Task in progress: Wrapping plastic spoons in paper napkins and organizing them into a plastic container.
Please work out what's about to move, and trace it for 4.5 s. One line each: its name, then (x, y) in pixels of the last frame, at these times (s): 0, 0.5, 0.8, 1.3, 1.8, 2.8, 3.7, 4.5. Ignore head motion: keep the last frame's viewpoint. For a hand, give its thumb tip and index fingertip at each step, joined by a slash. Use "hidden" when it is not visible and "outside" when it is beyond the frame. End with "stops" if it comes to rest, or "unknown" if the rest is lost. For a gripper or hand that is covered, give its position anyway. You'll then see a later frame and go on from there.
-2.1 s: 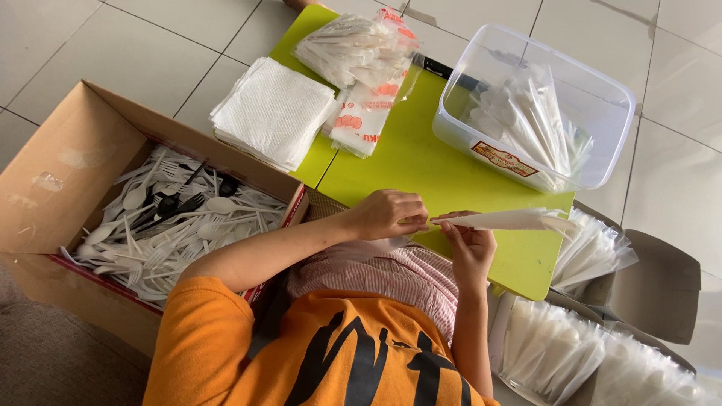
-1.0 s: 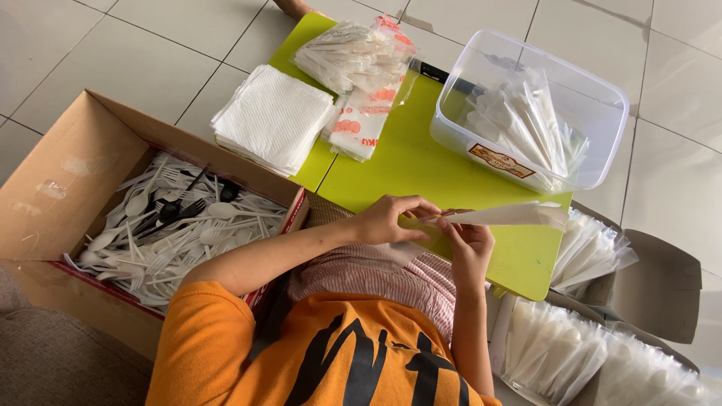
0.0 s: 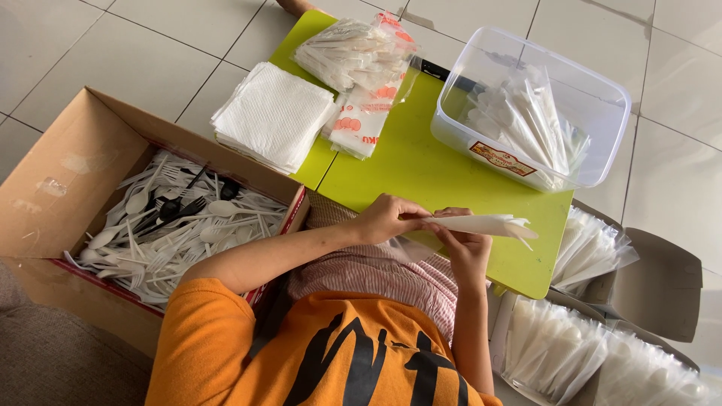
napkin-wrapped cutlery roll: (476, 224) (465, 213) (449, 214) (409, 227) (394, 252) (454, 174) (527, 112) hidden
clear plastic sleeve: (406, 246) (404, 242) (409, 247) (395, 247) (399, 259) (452, 172) (528, 110) hidden
left hand: (429, 224)/(433, 221) (429, 224)/(432, 215) (428, 230)/(431, 219) (429, 226)/(429, 216) (427, 216)/(431, 203) (384, 143)/(390, 144) (382, 150)/(391, 153) (209, 79)/(222, 91)
right hand: (432, 233)/(439, 226) (459, 221)/(464, 219) (479, 220)/(501, 203) (449, 218)/(456, 207) (417, 226)/(424, 211) (470, 203)/(478, 191) (534, 153)/(543, 145) (263, 94)/(265, 69)

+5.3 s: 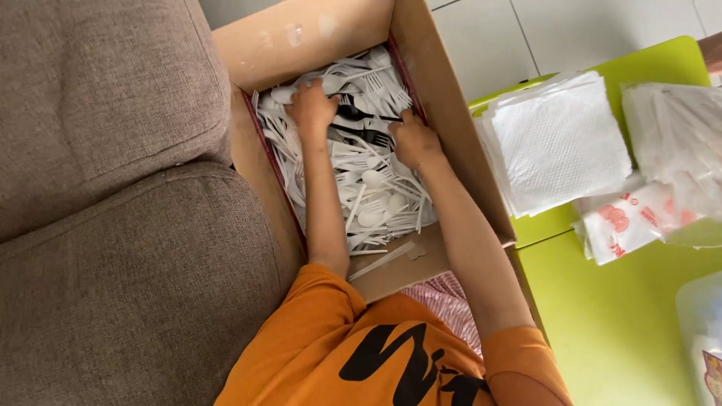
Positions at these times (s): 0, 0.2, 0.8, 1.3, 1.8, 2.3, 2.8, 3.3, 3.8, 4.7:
white plastic spoon: hidden hidden hidden (413, 91) (404, 77) (391, 79) (466, 169) (672, 334) (650, 334) outside
white plastic fork: hidden hidden (367, 60) (381, 71) (391, 89) (391, 81) (465, 170) (676, 330) (652, 331) outside
white paper napkin: (561, 141) (561, 141) (561, 141) (561, 141) (561, 141) (561, 141) (561, 141) (561, 141) (578, 173) (584, 320)
left hand: (338, 95)/(319, 82) (352, 98)/(338, 78) (348, 90)/(347, 79) (364, 89)/(362, 87) (386, 91)/(387, 75) (400, 60)/(404, 16) (459, 108)/(491, 45) (522, 210)/(551, 190) (560, 216)/(559, 208) (567, 354)/(571, 345)
right hand: (401, 144)/(394, 129) (396, 141)/(398, 133) (408, 135)/(409, 133) (426, 112)/(426, 104) (408, 97)/(403, 79) (402, 111)/(399, 80) (482, 205)/(458, 185) (626, 372)/(643, 349) (617, 373)/(633, 352) outside

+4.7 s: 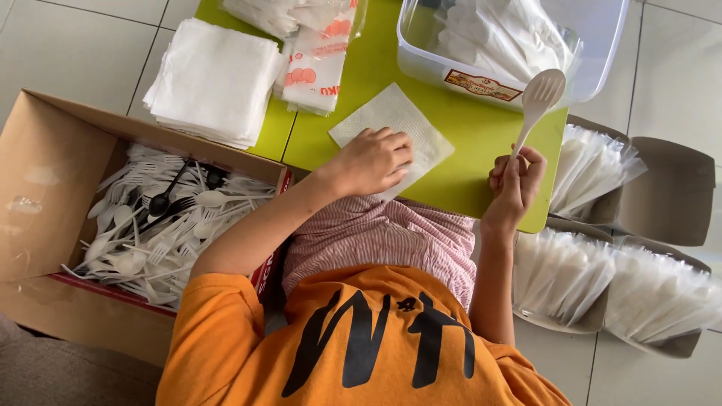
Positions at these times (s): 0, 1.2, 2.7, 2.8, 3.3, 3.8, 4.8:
white plastic spoon: (534, 109) (421, 165) (410, 158) (409, 157) (408, 161) (406, 160) hidden
white plastic fork: (536, 104) (421, 165) (410, 159) (409, 158) (408, 162) (406, 161) hidden
left hand: (402, 169)/(404, 160) (409, 164)/(424, 165) (390, 160)/(391, 160) (389, 161)/(390, 160) (389, 163)/(390, 162) (389, 162)/(389, 164) (373, 163)/(379, 152)
right hand: (516, 161)/(520, 146) (435, 168)/(436, 165) (451, 164)/(445, 154) (449, 165)/(444, 153) (452, 171)/(442, 156) (395, 196)/(400, 178) (408, 143)/(409, 141)

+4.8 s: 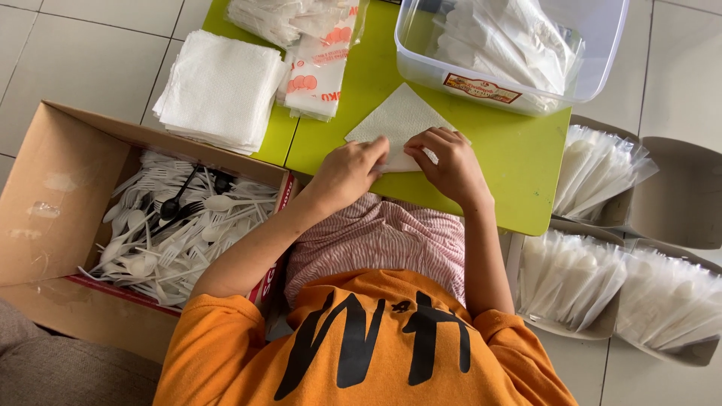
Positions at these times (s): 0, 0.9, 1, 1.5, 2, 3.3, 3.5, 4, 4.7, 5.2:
white paper napkin: (402, 133) (402, 129) (401, 129) (412, 137) (411, 137) (423, 159) (422, 160) (426, 155) (420, 149) (425, 146)
left hand: (376, 170)/(381, 159) (376, 169)/(382, 167) (374, 169)/(384, 165) (379, 178)/(391, 168) (382, 156)/(382, 154) (379, 162)/(391, 144) (378, 165)/(388, 156) (373, 152)/(383, 147) (375, 144)/(384, 112) (379, 131)/(384, 122)
right hand: (409, 150)/(410, 148) (394, 172)/(401, 160) (395, 175)/(399, 160) (415, 182)/(410, 165) (423, 171)/(412, 161) (454, 184)/(447, 174) (460, 181)/(448, 172) (461, 178)/(455, 170) (457, 179)/(454, 166) (461, 176)/(457, 160)

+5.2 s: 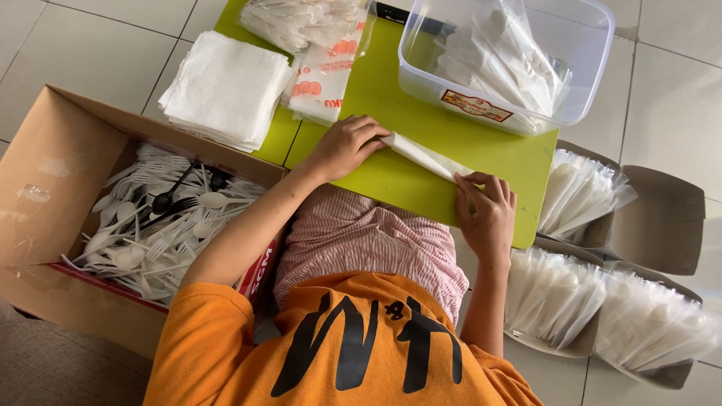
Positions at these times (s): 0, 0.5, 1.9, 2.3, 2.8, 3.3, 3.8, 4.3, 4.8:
white paper napkin: (426, 159) (419, 163) (420, 168) (408, 161) (236, 154) (400, 75) (464, 107) (462, 123) (544, 138)
clear plastic sleeve: hidden hidden hidden hidden hidden hidden (314, 99) (423, 276) (402, 196)
left hand: (383, 142)/(388, 134) (380, 141)/(386, 136) (382, 155)/(391, 143) (371, 144)/(371, 139) (168, 137)/(166, 150) (299, 114)/(308, 97) (315, 113)/(319, 106) (447, 259)/(454, 266) (411, 147)/(422, 137)
right hand: (460, 190)/(457, 175) (463, 188)/(458, 181) (462, 194)/(465, 187) (445, 191)/(446, 191) (295, 172)/(294, 165) (383, 147)/(386, 145) (412, 152)/(413, 147) (408, 167)/(411, 162) (472, 151)/(474, 152)

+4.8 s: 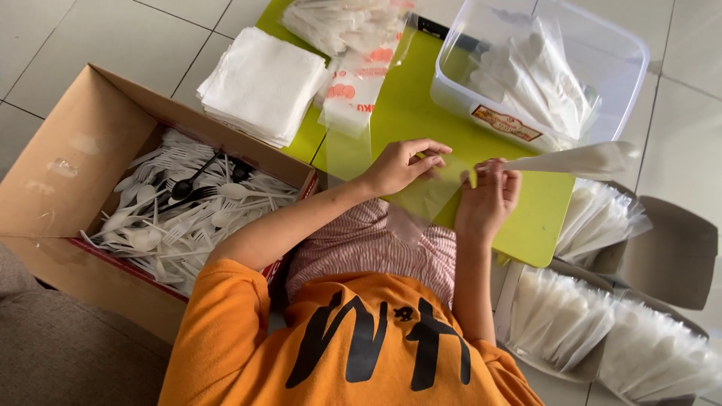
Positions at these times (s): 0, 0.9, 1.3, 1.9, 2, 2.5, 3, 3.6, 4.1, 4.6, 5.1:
white paper napkin: (572, 160) (539, 149) (528, 157) (521, 166) (519, 167) (496, 176) (474, 174) (449, 190) (419, 199) (431, 183) (550, 54)
clear plastic sleeve: (423, 205) (420, 210) (418, 213) (421, 210) (421, 211) (420, 211) (419, 210) (416, 215) (415, 213) (435, 181) (550, 54)
left hand: (437, 158)/(449, 149) (443, 182)/(442, 176) (447, 183)/(449, 157) (447, 185)/(455, 162) (444, 184)/(453, 158) (447, 184)/(452, 147) (446, 190)/(452, 157) (444, 198)/(450, 164) (445, 182)/(446, 154) (429, 141)/(436, 129) (429, 153)/(441, 138)
right hand: (497, 167)/(499, 168) (463, 173)/(466, 169) (454, 176)/(458, 170) (453, 178)/(452, 170) (464, 175)/(466, 168) (488, 178)/(487, 171) (505, 179)/(501, 170) (489, 175)/(490, 163) (467, 175)/(451, 167) (449, 186)/(455, 172) (581, 51)/(585, 47)

